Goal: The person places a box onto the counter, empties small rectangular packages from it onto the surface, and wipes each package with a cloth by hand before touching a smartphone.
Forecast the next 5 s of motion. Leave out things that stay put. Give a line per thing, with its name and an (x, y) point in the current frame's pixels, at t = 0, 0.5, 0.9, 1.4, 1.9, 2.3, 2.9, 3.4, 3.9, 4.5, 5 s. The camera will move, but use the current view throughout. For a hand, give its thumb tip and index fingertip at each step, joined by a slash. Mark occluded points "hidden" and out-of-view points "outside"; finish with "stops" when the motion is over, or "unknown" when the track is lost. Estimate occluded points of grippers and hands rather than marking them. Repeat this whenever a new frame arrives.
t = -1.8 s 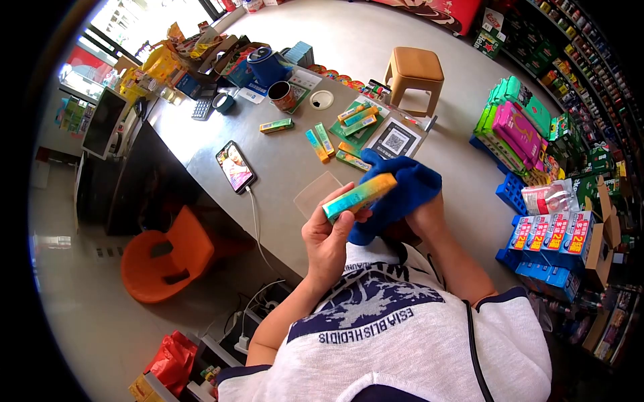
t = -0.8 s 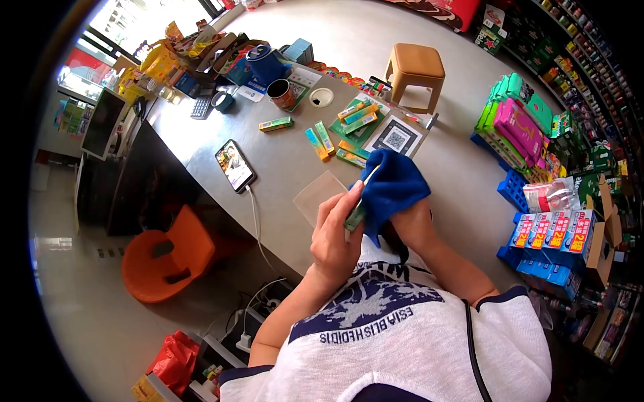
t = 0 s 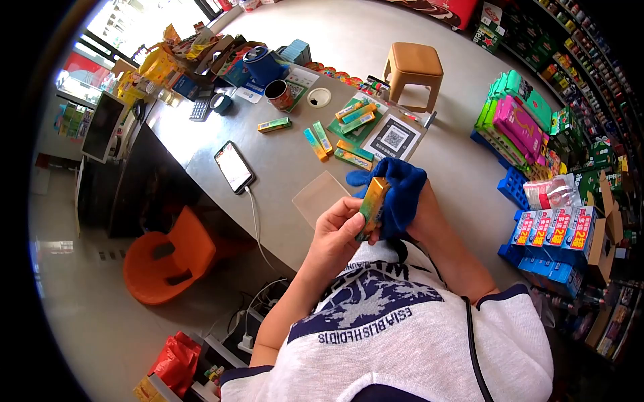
blue cleaning cloth: (401, 191) (399, 181) (412, 185) (401, 185) (396, 188) (375, 180) (380, 186) (381, 186) (370, 188) (410, 184) (411, 192)
green and yellow candy pack: (371, 207) (372, 208) (314, 162) (300, 160) (288, 159) stops
green and yellow candy pack: (315, 144) (315, 144) (315, 144) (315, 144) (289, 135) (293, 183) (312, 219) (297, 237) (301, 216) (313, 226) (318, 212)
left hand: (359, 214)/(371, 206) (356, 207)/(371, 200) (307, 167)/(313, 158) (303, 144)/(298, 137) (314, 135)/(299, 126) (331, 160)/(337, 143) (342, 190)/(352, 168) (332, 207)/(345, 175) (331, 196)/(347, 173) (335, 202)/(360, 177) (337, 199)/(348, 168)
right hand: (389, 177)/(373, 171) (379, 187)/(379, 169) (427, 157)/(398, 159) (395, 167)/(380, 159) (376, 184)/(374, 157) (348, 197)/(360, 146) (354, 196)/(364, 162) (369, 179)/(362, 158) (343, 226)/(351, 173) (416, 177)/(404, 150) (377, 222)/(378, 175)

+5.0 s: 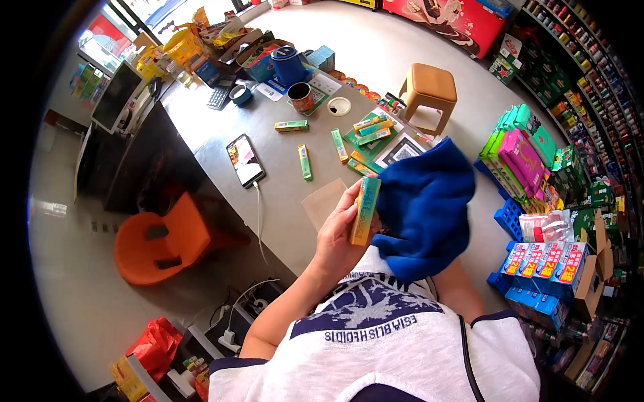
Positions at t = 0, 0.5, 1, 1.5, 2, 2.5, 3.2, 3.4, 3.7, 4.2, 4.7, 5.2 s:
blue cleaning cloth: (425, 208) (417, 233) (390, 216) (408, 206) (390, 216) (411, 214) (399, 219) (390, 221) (396, 214) (407, 215) (395, 225) (406, 216)
green and yellow candy pack: (365, 211) (365, 213) (361, 210) (363, 228) (357, 219) (369, 233) (353, 217) (361, 207) (364, 212) (370, 220) (341, 205) (361, 214)
left hand: (356, 206)/(368, 178) (357, 207)/(362, 177) (356, 204)/(365, 187) (363, 214)/(373, 189) (350, 208)/(357, 191) (369, 222)/(369, 202) (345, 205)/(350, 187) (347, 209)/(356, 192) (353, 217)/(358, 199) (368, 223)/(361, 194) (338, 209)/(322, 187) (360, 227)/(360, 202)
right hand: (389, 233)/(397, 189) (386, 236)/(387, 210) (360, 223)/(359, 196) (377, 205)/(378, 180) (363, 219)/(358, 196) (381, 225)/(382, 208) (364, 218)/(362, 202) (355, 232)/(354, 204) (367, 217)/(358, 200) (372, 218)/(364, 194) (350, 218)/(359, 193) (368, 215)/(373, 187)

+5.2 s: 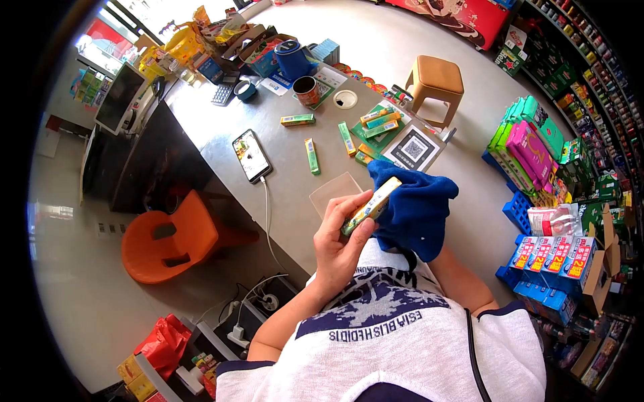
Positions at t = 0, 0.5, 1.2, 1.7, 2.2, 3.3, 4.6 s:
blue cleaning cloth: (416, 209) (411, 207) (422, 209) (422, 206) (423, 209) (409, 212) (390, 201)
green and yellow candy pack: (370, 207) (384, 189) (377, 201) (377, 211) (370, 218) (377, 193) (394, 191)
left hand: (369, 221)/(369, 195) (375, 222)/(379, 188) (366, 220)/(371, 201) (371, 225)/(377, 211) (364, 224)/(382, 217) (376, 214)/(370, 189) (261, 181)/(257, 167)
right hand: (378, 208)/(382, 180) (380, 210)/(387, 176) (382, 207)/(383, 179) (385, 209)/(386, 192) (379, 220)/(386, 210) (373, 207)/(374, 180) (400, 158)/(380, 166)

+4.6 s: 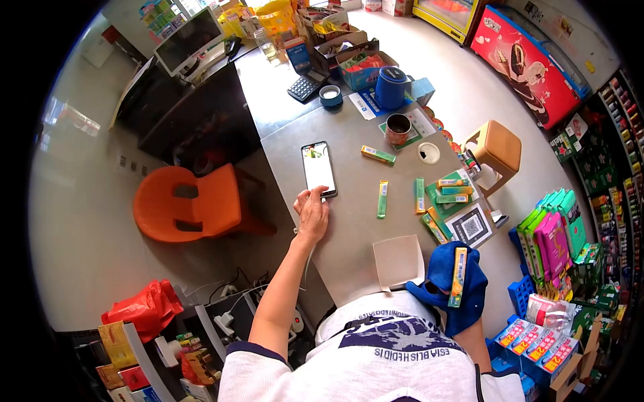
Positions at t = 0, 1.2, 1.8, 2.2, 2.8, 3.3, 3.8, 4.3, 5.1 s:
blue cleaning cloth: (451, 283) (439, 287) (435, 284) (433, 284) (433, 287) (432, 287) (434, 287) (474, 281) (477, 282)
green and yellow candy pack: (458, 276) (446, 293) (440, 293) (440, 291) (438, 294) (438, 294) (438, 293) (482, 285) (494, 276)
left hand: (324, 204)/(326, 189) (302, 193)/(304, 184) (302, 189)/(304, 184) (306, 188)/(306, 177) (305, 189)/(309, 183) (304, 190)/(306, 178) (302, 189)/(303, 178) (302, 189)/(304, 181) (308, 186)/(304, 174)
right hand: (475, 252)/(453, 249) (461, 255)/(438, 258) (454, 253)/(431, 258) (451, 253)/(427, 260) (450, 258)/(426, 268) (450, 258)/(426, 270) (451, 256)/(430, 265) (500, 251)/(487, 250) (502, 250)/(493, 243)

